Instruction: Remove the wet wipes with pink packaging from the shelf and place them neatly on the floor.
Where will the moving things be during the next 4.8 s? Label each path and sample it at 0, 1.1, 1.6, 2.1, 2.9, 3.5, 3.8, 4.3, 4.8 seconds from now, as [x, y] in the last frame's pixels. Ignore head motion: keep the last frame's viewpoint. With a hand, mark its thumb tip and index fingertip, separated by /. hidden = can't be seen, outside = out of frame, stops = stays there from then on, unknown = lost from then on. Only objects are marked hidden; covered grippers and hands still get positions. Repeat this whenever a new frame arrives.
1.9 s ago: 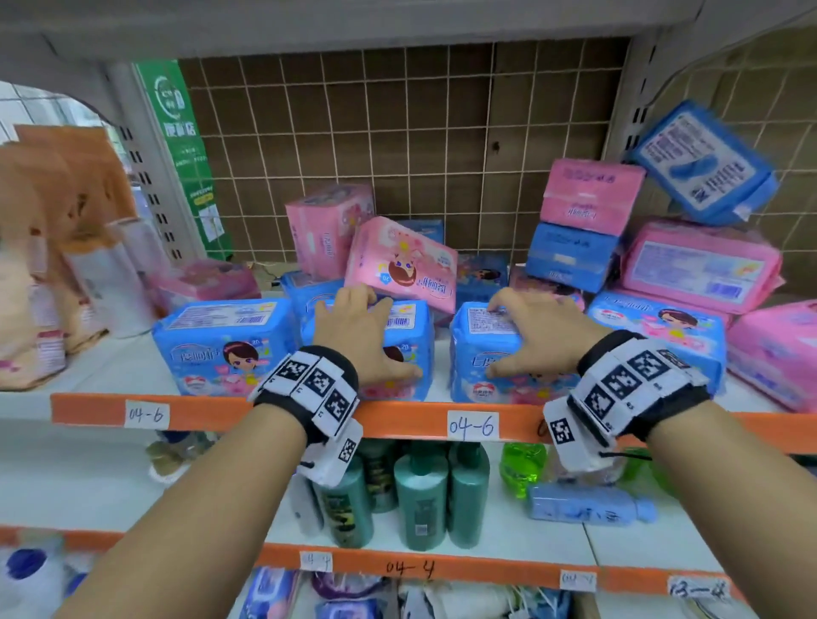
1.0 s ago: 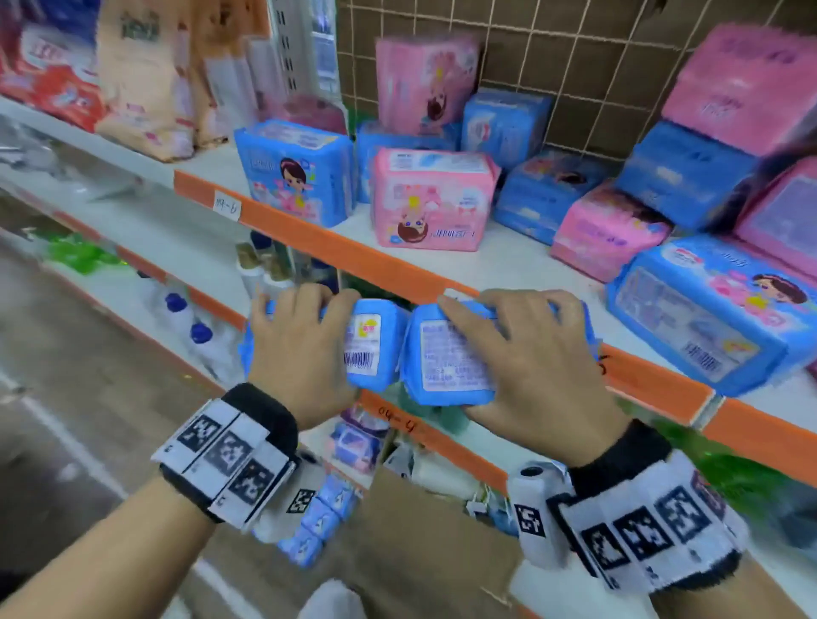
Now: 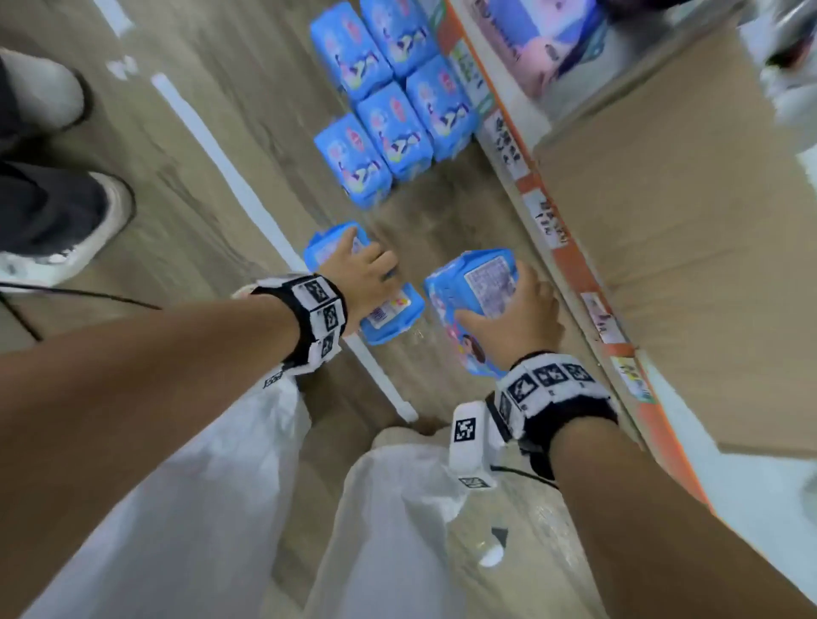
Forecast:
blue wipes pack with cartoon girl: [364, 283] [426, 227] [434, 220] [449, 207] [449, 207] hidden hidden hidden hidden
blue wipes pack with cartoon girl: [476, 306] [477, 190] [486, 180] [494, 188] [494, 188] hidden hidden hidden hidden
left hand: [353, 309]/[397, 267] [429, 233]/[421, 249] unknown
right hand: [452, 313]/[513, 266] [470, 248]/[499, 223] [472, 257]/[499, 224] [481, 288]/[486, 275] unknown

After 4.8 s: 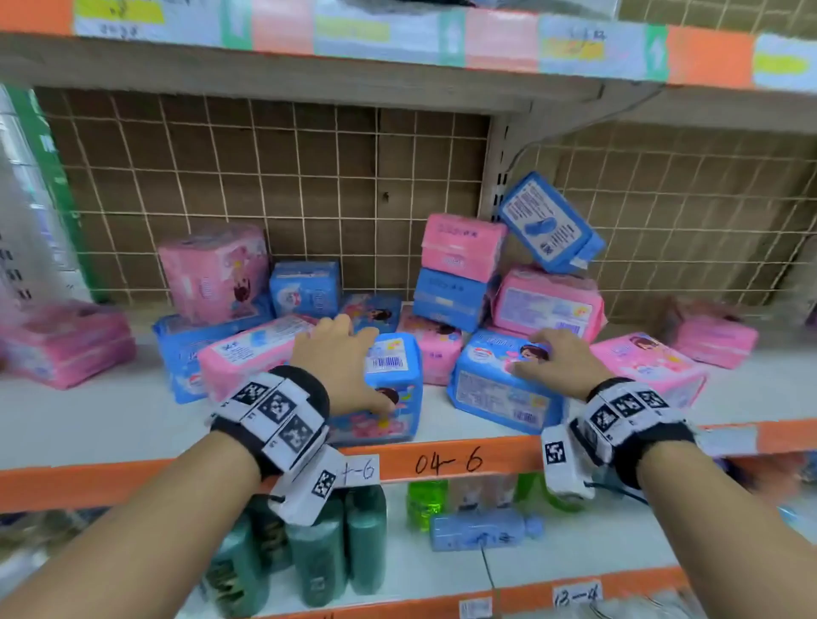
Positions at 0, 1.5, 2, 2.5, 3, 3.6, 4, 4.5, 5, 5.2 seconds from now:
blue wipes pack with cartoon girl: [373, 387] [383, 391] [383, 391] [383, 391] [383, 391] [383, 391] [383, 391] [384, 390] [405, 400] [384, 486]
blue wipes pack with cartoon girl: [508, 379] [513, 357] [528, 353] [513, 355] [518, 389] [532, 388] [554, 430] [508, 399] [526, 412] [521, 500]
left hand: [396, 411]/[373, 341] [512, 368]/[467, 305] [495, 382]/[454, 300] [517, 405]/[468, 331] [503, 416]/[507, 318] [569, 415]/[520, 321] [520, 411]/[541, 343] [458, 406]/[451, 324] [418, 430]/[433, 349] [403, 513]/[409, 422]
right hand: [507, 366]/[523, 345] [543, 384]/[559, 350] [544, 392]/[580, 320] [518, 393]/[539, 350] [519, 414]/[510, 316] [532, 358]/[536, 355] [558, 424]/[530, 367] [499, 424]/[505, 329] [519, 452]/[520, 356] [521, 559]/[498, 436]

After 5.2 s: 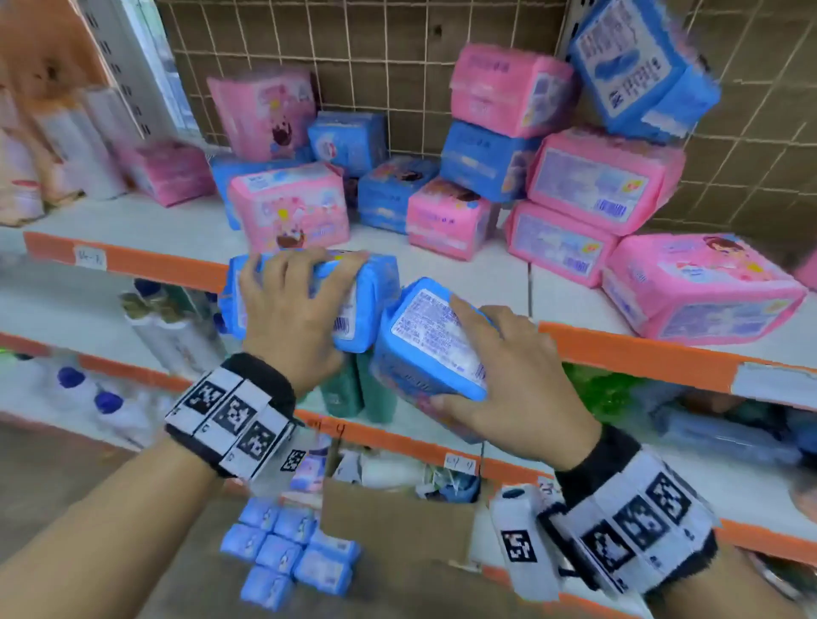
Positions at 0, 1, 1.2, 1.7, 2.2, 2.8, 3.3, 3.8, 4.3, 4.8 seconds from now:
blue wipes pack with cartoon girl: [310, 301] outside outside [302, 614] [302, 612] [296, 614] [296, 614] hidden hidden hidden
blue wipes pack with cartoon girl: [434, 347] outside outside [371, 571] [367, 563] [373, 568] [373, 568] hidden hidden hidden
blue wipes pack with cartoon girl: [236, 179] [236, 179] [236, 179] [236, 179] [236, 179] [236, 179] [236, 179] [236, 179] [243, 187] [213, 199]
left hand: [336, 335]/[350, 256] outside outside outside/[330, 592] outside/[326, 587] outside [265, 528]/[268, 508] [239, 245]/[243, 228] [236, 194]/[223, 154] [217, 214]/[199, 186]
right hand: [423, 398]/[445, 293] outside/[343, 589] outside/[358, 587] [379, 589]/[379, 550] [372, 586]/[365, 546] outside [314, 443]/[312, 438] [316, 265]/[322, 253] [309, 242]/[343, 237] [313, 246]/[341, 246]

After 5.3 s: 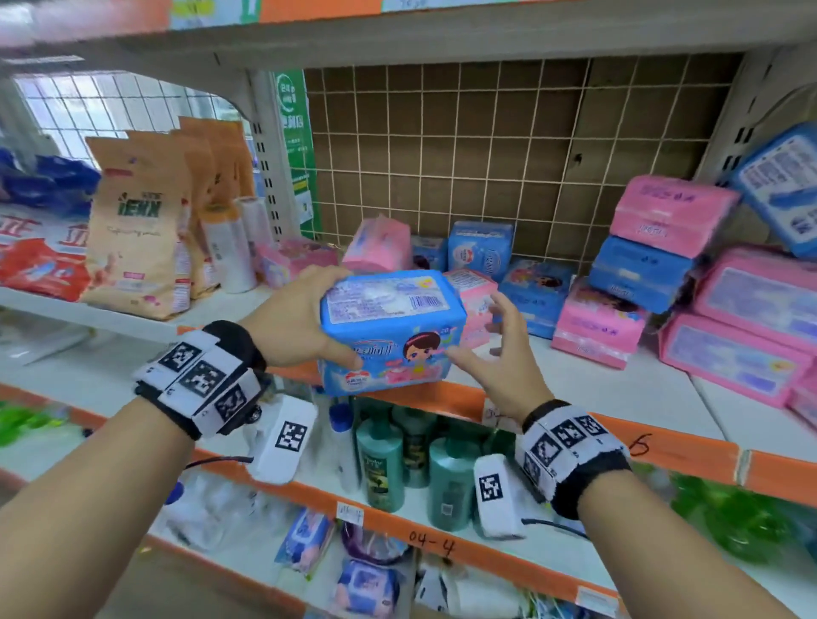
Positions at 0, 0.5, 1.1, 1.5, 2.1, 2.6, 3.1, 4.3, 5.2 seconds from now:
blue wipes pack with cartoon girl: [389, 329] [515, 359] [488, 327] [489, 321] [489, 323] [511, 312] [511, 312] [488, 332] outside
blue wipes pack with cartoon girl: [480, 249] [480, 249] [480, 249] [477, 251] [577, 213] [646, 347] [652, 318] [599, 354] outside
left hand: [359, 366]/[359, 282] [515, 367]/[487, 297] [483, 345]/[474, 284] [479, 345]/[474, 286] [479, 343]/[469, 281] [631, 380]/[633, 259] [601, 337]/[594, 274] [501, 369]/[505, 284] outside/[474, 587]
right hand: [442, 346]/[485, 288] [520, 348]/[542, 304] [500, 255]/[505, 244] [485, 273]/[497, 251] [596, 251]/[616, 202] [649, 387]/[673, 329] [673, 384]/[704, 316] [588, 371]/[641, 335] outside/[621, 575]

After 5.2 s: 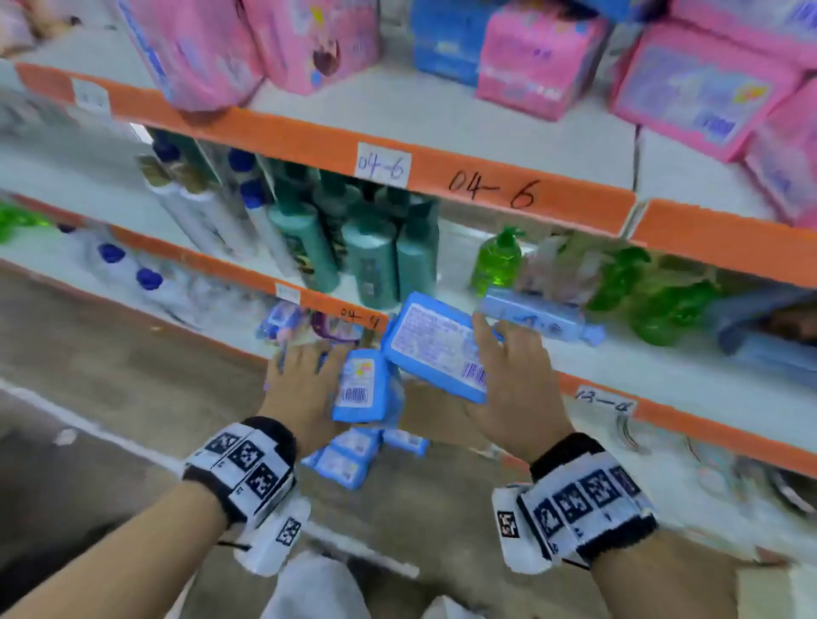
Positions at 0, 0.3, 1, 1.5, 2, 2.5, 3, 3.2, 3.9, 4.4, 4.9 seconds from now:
blue wipes pack with cartoon girl: [342, 385] [364, 472] [392, 498] [384, 488] [383, 489] [350, 490] [350, 490] [350, 490] hidden hidden hidden
blue wipes pack with cartoon girl: [440, 347] [411, 429] [383, 469] [379, 467] [371, 466] [371, 466] [371, 466] [371, 466] hidden hidden hidden
blue wipes pack with cartoon girl: [449, 38] [449, 38] [449, 38] [449, 38] [449, 38] [449, 38] [449, 38] [449, 38] [449, 38] [466, 22] [421, 41]
left hand: [361, 418]/[347, 336] [364, 496]/[374, 444] [386, 507]/[399, 482] [378, 504]/[390, 476] [379, 505]/[391, 474] [346, 534]/[346, 520] [209, 395]/[220, 373] [201, 272]/[214, 246] [372, 100]/[354, 78] [360, 101]/[357, 76] [369, 109]/[359, 69]
right hand: [467, 407]/[480, 329] [421, 480]/[450, 442] [405, 485]/[412, 456] [404, 482]/[404, 459] [406, 505]/[408, 484] [361, 499]/[368, 499] [255, 351]/[257, 354] [250, 227]/[256, 214] [397, 125]/[406, 101] [432, 72]/outside [357, 21]/[396, 16]

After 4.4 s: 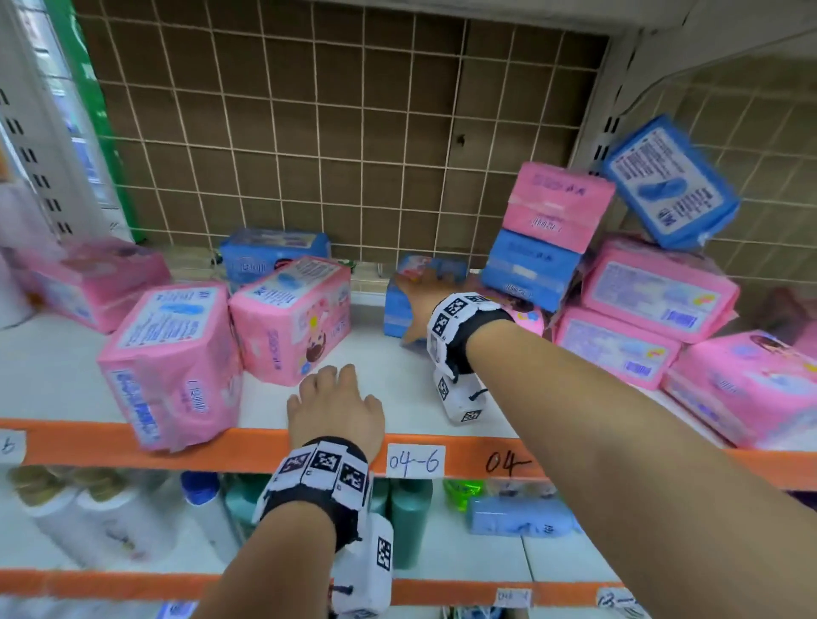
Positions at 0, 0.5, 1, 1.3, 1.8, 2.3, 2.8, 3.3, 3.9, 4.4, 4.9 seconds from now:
blue wipes pack with cartoon girl: [421, 296] [399, 321] [398, 320] [401, 343] [432, 369] [403, 355] [397, 358] [413, 368] stops
blue wipes pack with cartoon girl: [273, 255] [273, 255] [273, 255] [273, 255] [273, 255] [273, 255] [273, 255] [273, 255] [253, 261] [243, 228] [377, 231]
left hand: [362, 386]/[348, 357] [374, 392]/[350, 353] [382, 401]/[353, 350] [408, 395]/[361, 355] [427, 375]/[399, 302] [391, 407]/[377, 353] [366, 412]/[362, 329] [248, 354]/[215, 289] [235, 344]/[219, 288] [236, 348]/[216, 287] [234, 348]/[223, 296]
right hand: [414, 344]/[400, 283] [360, 328]/[393, 320] [392, 349]/[416, 303] [407, 390]/[429, 342] [480, 481]/[452, 413] [448, 383]/[446, 325] [387, 380]/[412, 341] [255, 231]/[280, 225] [240, 269]/[253, 253] [233, 239]/[246, 199] [380, 255]/[390, 185]

